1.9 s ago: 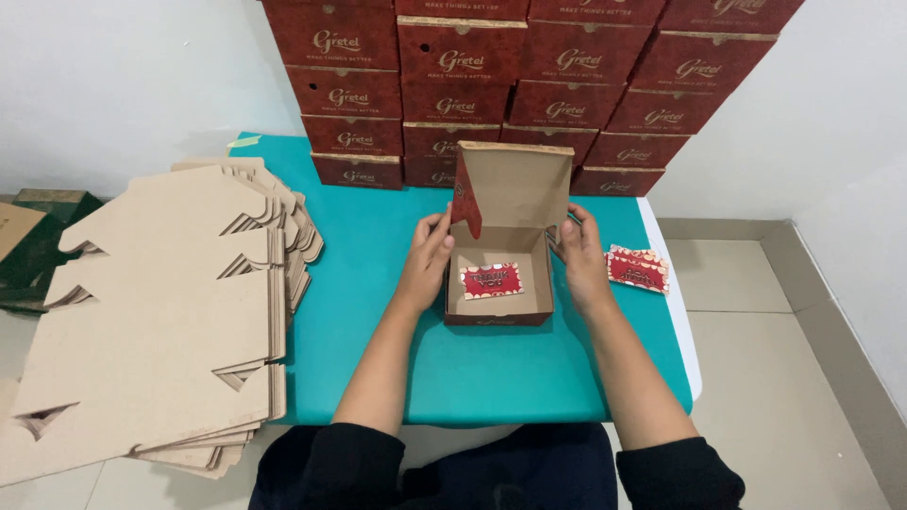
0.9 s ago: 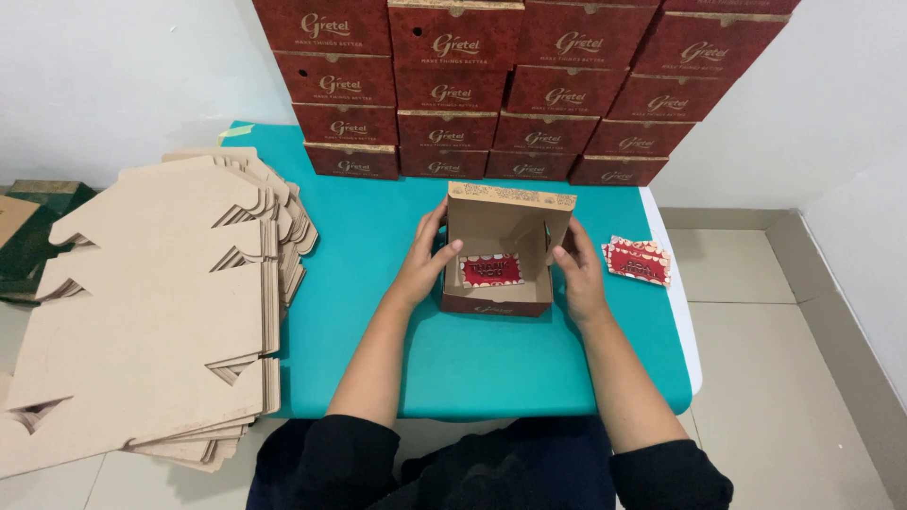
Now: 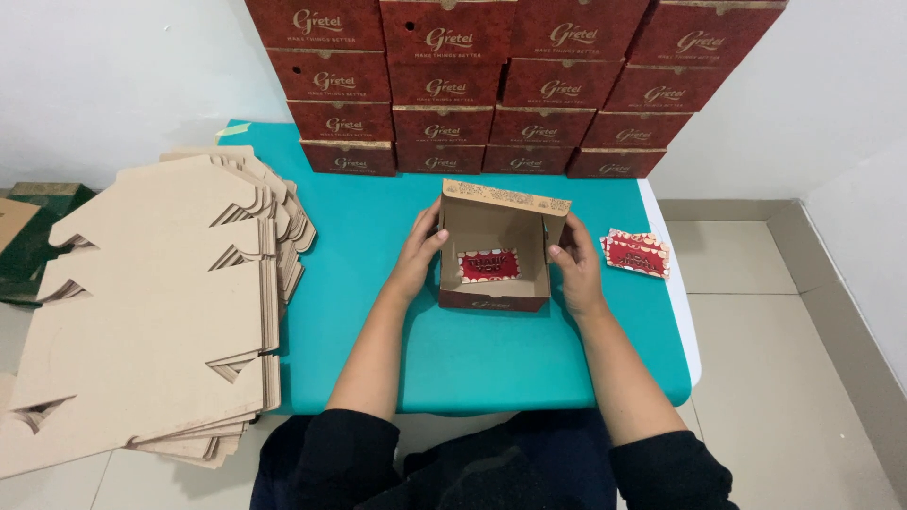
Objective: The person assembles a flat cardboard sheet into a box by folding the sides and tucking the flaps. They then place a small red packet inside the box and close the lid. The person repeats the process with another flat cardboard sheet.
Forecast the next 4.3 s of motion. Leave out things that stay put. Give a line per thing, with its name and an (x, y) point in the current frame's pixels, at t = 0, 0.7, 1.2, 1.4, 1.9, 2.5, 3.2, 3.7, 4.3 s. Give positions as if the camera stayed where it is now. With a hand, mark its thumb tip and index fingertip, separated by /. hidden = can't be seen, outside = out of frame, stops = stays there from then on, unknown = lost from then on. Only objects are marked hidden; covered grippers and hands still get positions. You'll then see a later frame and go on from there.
red box with patterned tan lid: (496, 251) (496, 252) (496, 241) (498, 238) (497, 238) (497, 235) (497, 235) (499, 222) (472, 223)
left hand: (449, 229)/(444, 196) (453, 234)/(444, 196) (448, 232)/(441, 182) (449, 237)/(445, 186) (467, 252)/(458, 205) (461, 241)/(454, 206) (470, 248)/(442, 200) (482, 262)/(447, 198) (467, 267)/(440, 201)
right hand: (550, 243)/(556, 209) (549, 245)/(556, 210) (547, 245)/(551, 207) (550, 246)/(552, 205) (550, 238)/(535, 227) (539, 250)/(529, 226) (539, 255)/(544, 199) (512, 249)/(544, 200) (493, 274)/(511, 229)

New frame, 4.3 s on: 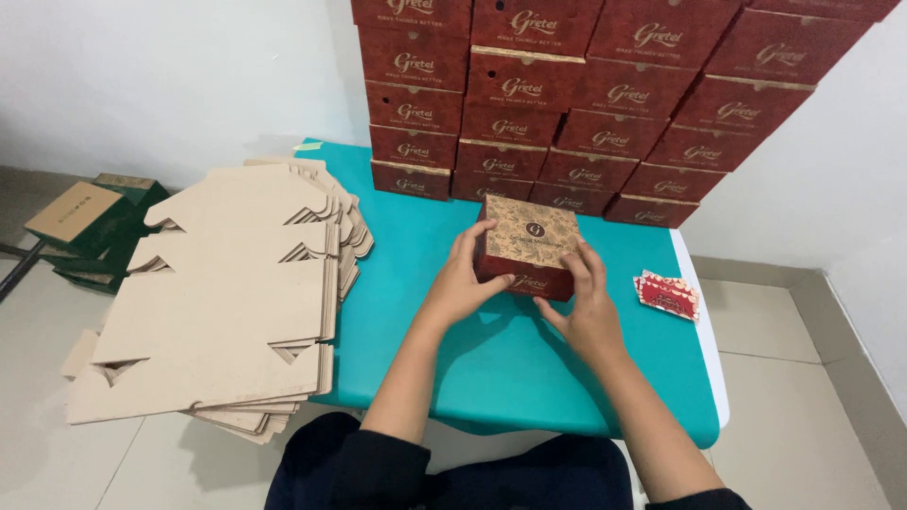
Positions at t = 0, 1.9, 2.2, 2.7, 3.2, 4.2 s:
red box with patterned tan lid: (527, 246) (330, 144) stops
die-cut cardboard sheet with red printed side: (221, 293) (221, 293) (221, 293) (216, 312) (321, 309) (532, 304)
left hand: (517, 287)/(498, 225) (178, 418)/(129, 447) (221, 426)/(179, 390) (214, 447)/(214, 408) (223, 453)/(231, 438) (488, 353)/(492, 332)
right hand: (538, 298)/(561, 256) (342, 217)/(330, 178) (365, 339)/(344, 303) (306, 415)/(292, 406) (425, 402)/(411, 387) (626, 370)/(629, 351)

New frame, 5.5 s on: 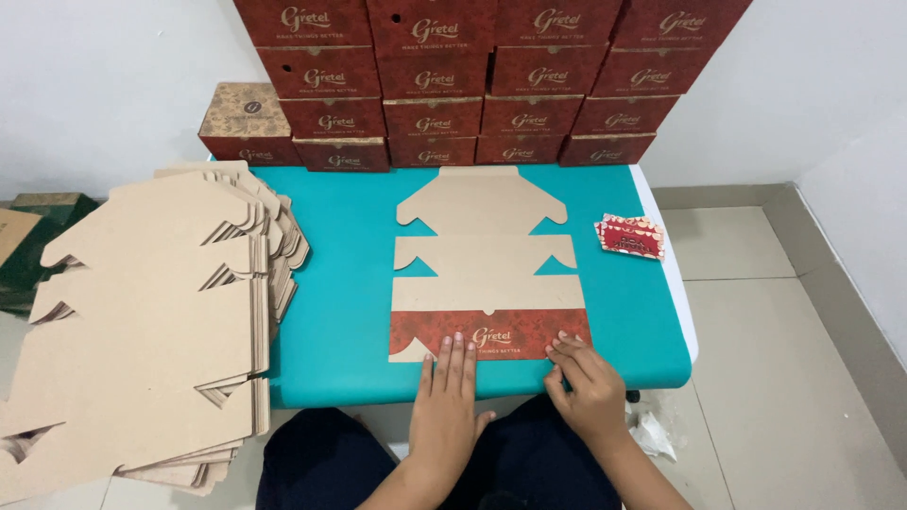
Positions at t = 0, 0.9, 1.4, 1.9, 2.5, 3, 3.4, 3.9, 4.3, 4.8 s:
die-cut cardboard sheet with red printed side: (486, 266) (489, 293) (484, 297) (484, 278) (485, 274) (489, 277) (489, 276) (497, 277) (493, 274) (495, 286)
left hand: (494, 416)/(473, 344) (479, 409)/(469, 345) (499, 417)/(505, 375) (513, 375)/(491, 320) (520, 407)/(488, 319) (518, 405)/(490, 318) (484, 373)/(467, 325) (452, 332)/(396, 289) (428, 333)/(391, 287) (411, 332)/(380, 293)
right hand: (554, 360)/(545, 350) (520, 403)/(511, 352) (545, 378)/(518, 356) (512, 252)/(502, 240) (514, 330)/(518, 321) (502, 333)/(501, 324) (548, 304)/(555, 313) (536, 323)/(565, 273) (535, 326)/(557, 273) (551, 336)/(591, 294)

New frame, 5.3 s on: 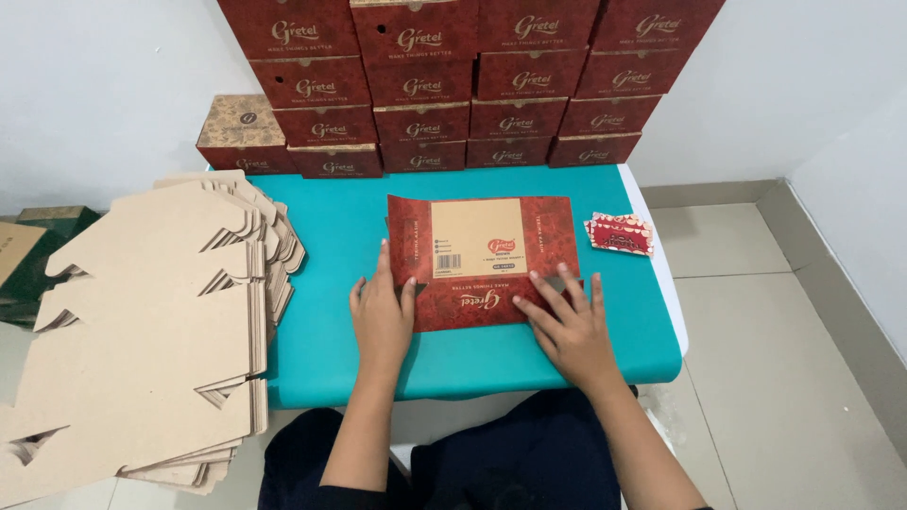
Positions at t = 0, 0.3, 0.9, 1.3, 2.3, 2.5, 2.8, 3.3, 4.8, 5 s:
die-cut cardboard sheet with red printed side: (480, 261) (476, 258) (477, 260) (476, 263) (528, 210) (502, 232) (439, 280) (471, 280) (481, 278) (481, 277)
left hand: (412, 281)/(384, 244) (479, 338)/(458, 296) (514, 397)/(488, 320) (501, 392)/(471, 323) (439, 359)/(428, 325) (422, 354)/(419, 325) (379, 358)/(373, 335) (365, 339)/(365, 334) (382, 356)/(386, 322) (383, 355)/(387, 322)
right hand: (529, 314)/(518, 298) (517, 324)/(514, 308) (494, 328)/(491, 317) (526, 319)/(527, 318) (582, 254)/(575, 249) (525, 305)/(510, 286) (458, 360)/(459, 315) (545, 326)/(553, 306) (400, 344)/(394, 323) (405, 342)/(396, 322)

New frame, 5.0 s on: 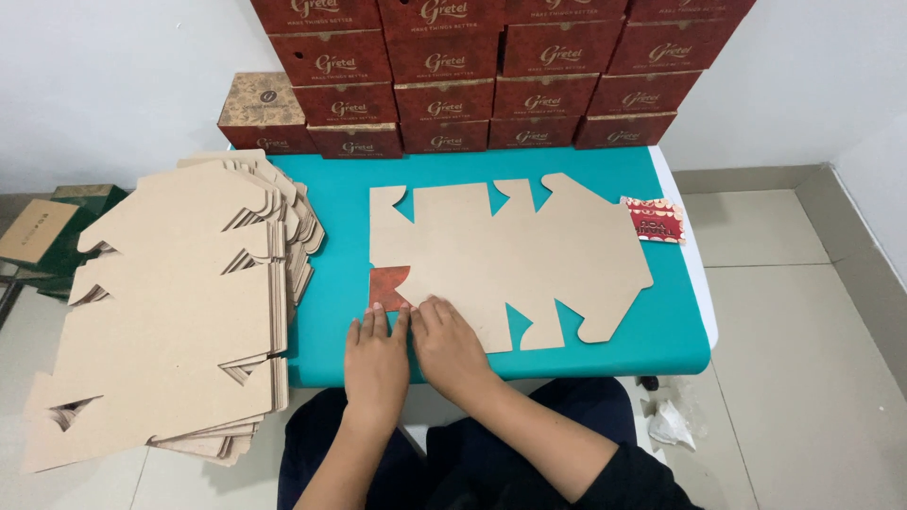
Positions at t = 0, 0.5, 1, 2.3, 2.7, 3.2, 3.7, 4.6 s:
left hand: (398, 340)/(403, 307) (404, 333)/(404, 310) (421, 330)/(405, 306) (462, 358)/(427, 303) (461, 357)/(427, 303) (460, 356)/(424, 303) (528, 383)/(514, 303) (520, 384)/(493, 321)
right hand: (420, 328)/(412, 307) (434, 352)/(422, 331) (438, 291)/(438, 277) (490, 308)/(495, 306) (468, 326)/(464, 303) (496, 323)/(487, 301) (490, 346)/(486, 323) (534, 360)/(523, 339)

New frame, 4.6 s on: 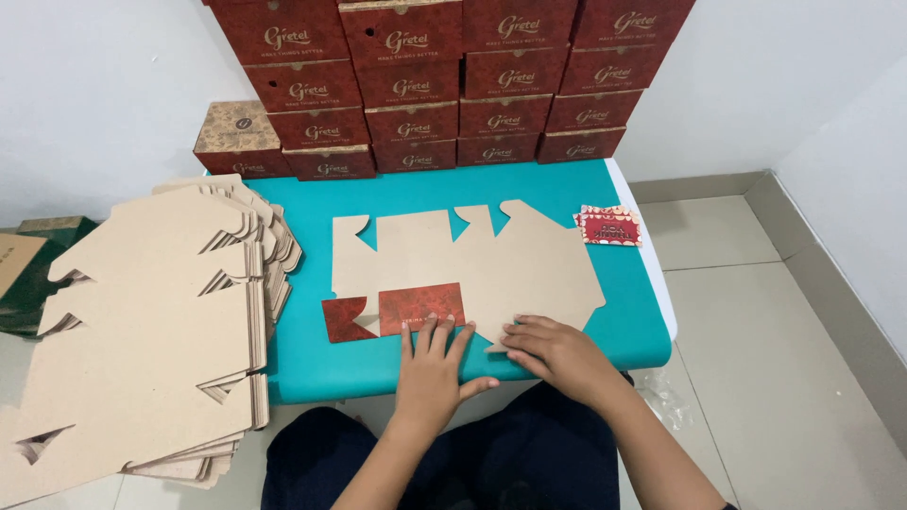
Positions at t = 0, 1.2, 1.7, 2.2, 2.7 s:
left hand: (500, 384)/(470, 325) (504, 403)/(474, 323) stops
right hand: (511, 360)/(501, 340) (490, 330)/(490, 322) (488, 338)/(484, 324) (519, 363)/(519, 320) (574, 342)/(557, 321)

